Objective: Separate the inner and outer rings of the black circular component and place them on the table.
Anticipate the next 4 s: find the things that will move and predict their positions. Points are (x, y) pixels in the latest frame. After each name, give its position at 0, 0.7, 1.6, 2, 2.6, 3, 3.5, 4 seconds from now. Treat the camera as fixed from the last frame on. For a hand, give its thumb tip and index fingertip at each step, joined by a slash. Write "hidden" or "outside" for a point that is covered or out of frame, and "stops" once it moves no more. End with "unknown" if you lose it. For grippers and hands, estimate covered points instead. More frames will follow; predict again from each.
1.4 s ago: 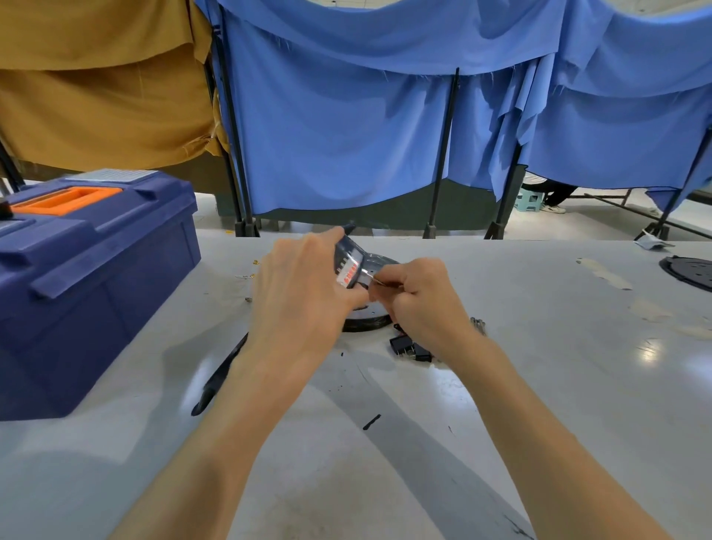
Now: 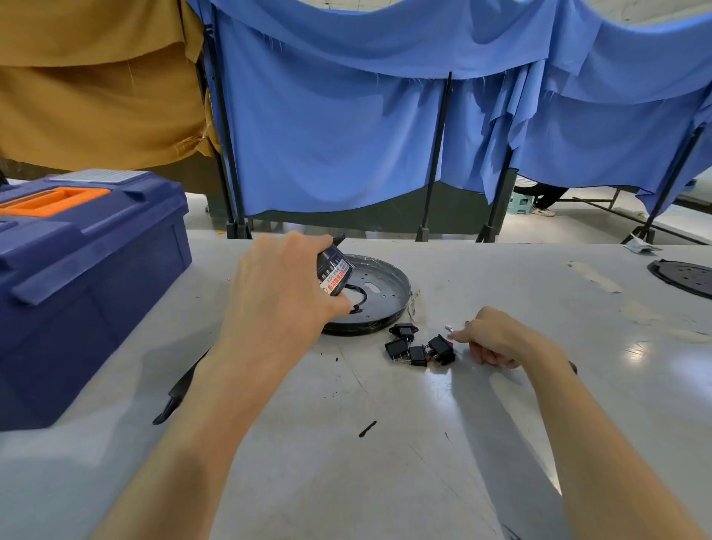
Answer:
black plastic ring: (273, 317) (271, 321) (312, 380) (346, 368) (338, 401) (330, 405) stops
green-handled screwdriver: (571, 366) (519, 356) (449, 382) (478, 387) (479, 433) (481, 413) (474, 391) (476, 383)
left hand: (350, 293)/(334, 235) (364, 301)/(346, 248) (363, 465)/(397, 403) (343, 306)/(310, 286) (243, 361)/(255, 352) (238, 361)/(255, 352) (243, 357)/(247, 353) (223, 340)/(240, 355)
right hand: (455, 336)/(482, 358) (435, 294)/(461, 337) (396, 318)/(415, 331) (437, 317)/(443, 332) (427, 353)/(438, 372) (444, 353)/(446, 359) (468, 359)/(471, 344) (488, 347)/(477, 355)

